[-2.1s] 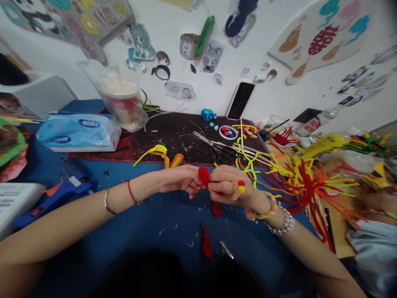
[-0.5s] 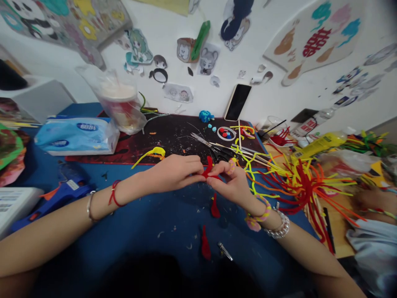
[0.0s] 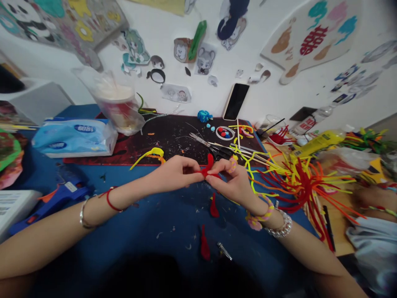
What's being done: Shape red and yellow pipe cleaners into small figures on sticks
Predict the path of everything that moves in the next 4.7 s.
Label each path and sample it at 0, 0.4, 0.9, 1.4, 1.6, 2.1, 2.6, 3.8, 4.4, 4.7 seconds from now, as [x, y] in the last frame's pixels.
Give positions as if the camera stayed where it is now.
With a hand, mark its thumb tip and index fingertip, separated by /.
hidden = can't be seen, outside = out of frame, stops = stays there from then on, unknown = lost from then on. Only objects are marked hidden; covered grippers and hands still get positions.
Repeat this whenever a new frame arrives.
left hand: [204, 176]/[199, 180] [206, 174]/[205, 175] [204, 169]/[201, 172] [199, 183]/[198, 184] [197, 178]/[193, 182] [207, 175]/[207, 172] [208, 178]/[205, 170] [205, 170]/[204, 162] [203, 165]/[203, 164] [203, 168]/[204, 167]
right hand: [209, 177]/[212, 178] [208, 178]/[211, 178] [206, 177]/[210, 176] [204, 183]/[207, 184] [205, 178]/[211, 181] [212, 180]/[208, 178] [221, 185]/[216, 187] [217, 172]/[224, 164] [221, 160]/[218, 164] [220, 170]/[215, 169]

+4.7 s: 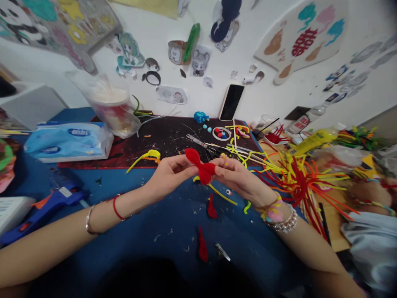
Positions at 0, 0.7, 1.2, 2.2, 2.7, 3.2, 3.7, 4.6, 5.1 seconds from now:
red pipe cleaner flower: [201, 166] [197, 160] [196, 162] [197, 174] [199, 170] [202, 167] [200, 169] [199, 183] [201, 181]
red pipe cleaner petal: [212, 209] [211, 208] [212, 182] [206, 171] [209, 170] [214, 174] [212, 175] [212, 183] [214, 182]
left hand: [199, 170]/[200, 169] [193, 159]/[198, 155] [189, 162]/[192, 161] [199, 169]/[201, 169] [200, 172]/[198, 171] [203, 172]/[202, 177] [202, 177]/[203, 178] [195, 190]/[198, 197] [200, 194]/[196, 200]
right hand: [215, 171]/[210, 171] [210, 206]/[215, 202] [209, 186]/[205, 186] [214, 180]/[202, 178] [213, 184]/[209, 187] [211, 177]/[210, 177] [208, 178]/[212, 179] [205, 191]/[218, 186] [205, 189]/[219, 185]

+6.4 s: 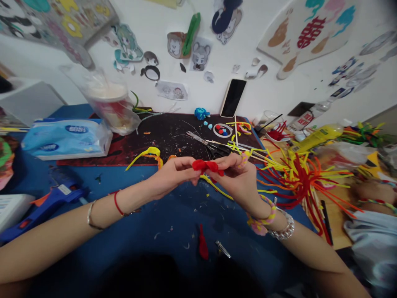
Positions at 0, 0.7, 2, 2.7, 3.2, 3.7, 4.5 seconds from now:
red pipe cleaner flower: [205, 166] [203, 169] [203, 164] [202, 173] [204, 169] [196, 177] [197, 165]
left hand: [202, 171]/[199, 175] [200, 175]/[194, 174] [193, 172]/[190, 175] [197, 176]/[189, 175] [200, 168]/[204, 183] [194, 176]/[203, 180] [201, 167]/[197, 163]
right hand: [209, 174]/[219, 170] [206, 173]/[212, 172] [206, 169]/[212, 167] [203, 173]/[208, 172] [211, 169]/[214, 169] [212, 178]/[208, 187] [207, 167]/[209, 163]

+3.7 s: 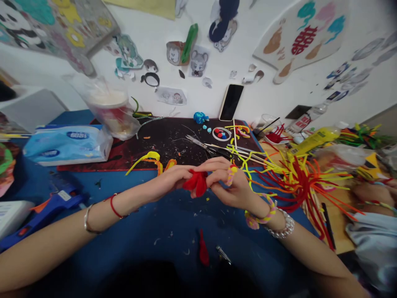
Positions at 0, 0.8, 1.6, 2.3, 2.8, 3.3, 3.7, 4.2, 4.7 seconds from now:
red pipe cleaner flower: [196, 181] [197, 170] [192, 180] [198, 167] [194, 168] [197, 178] [195, 179] [194, 170] [196, 168]
red pipe cleaner petal: [203, 251] [203, 251] [203, 251] [203, 251] [203, 251] [203, 251] [205, 260] [202, 200] [206, 171]
left hand: [193, 181]/[203, 184] [201, 172]/[197, 168] [199, 167]/[200, 168] [198, 165]/[195, 164] [194, 161]/[189, 167] [201, 171]/[193, 174] [200, 169]/[192, 172] [194, 165]/[196, 161] [192, 167]/[193, 161]
right hand: [212, 183]/[207, 191] [206, 172]/[208, 167] [199, 184]/[196, 180] [202, 171]/[202, 172] [251, 255]/[233, 251] outside [201, 257]/[219, 250] [211, 204]/[211, 202] [209, 175]/[209, 170]

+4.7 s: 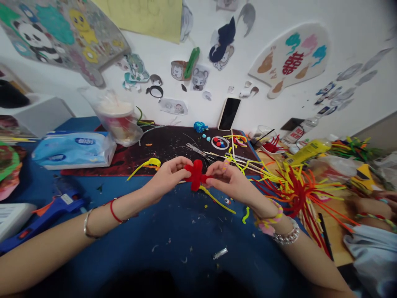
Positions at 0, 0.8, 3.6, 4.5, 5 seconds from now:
red pipe cleaner flower: [195, 175] [195, 174] [168, 189] stops
long red pipe cleaner: hidden hidden [250, 165] [240, 177] [350, 117]
left hand: [192, 174]/[193, 168] [189, 173]/[193, 172] [205, 174]/[209, 165] [210, 168]/[211, 163] [201, 160]/[204, 152]
right hand: [207, 182]/[208, 177] [207, 179]/[207, 175] [207, 173]/[211, 179] [250, 154]/[254, 164] [346, 128]/[347, 117]

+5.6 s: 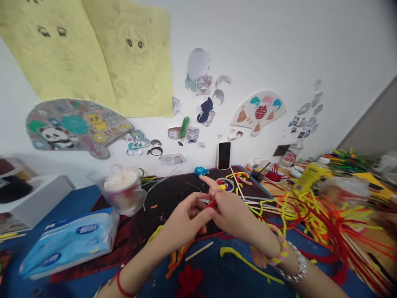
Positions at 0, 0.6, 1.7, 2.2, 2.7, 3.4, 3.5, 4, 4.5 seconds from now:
long red pipe cleaner: [212, 204] [222, 175] [216, 183] [213, 184] [209, 182] [210, 183] [217, 180] [220, 172] [224, 177]
left hand: [215, 212]/[215, 204] [201, 201]/[195, 217] [220, 218]/[225, 235] [224, 222]/[230, 241] [221, 222]/[225, 239] [222, 235]/[226, 242] [220, 232]/[224, 238] [218, 229]/[222, 236] [221, 235]/[226, 244]
right hand: [213, 206]/[201, 181] [239, 180]/[235, 172] [220, 181]/[217, 181] [217, 181]/[212, 183] [214, 185]/[210, 186] [213, 187]/[207, 183] [216, 183]/[210, 177] [228, 173]/[217, 177] [227, 176]/[222, 180]

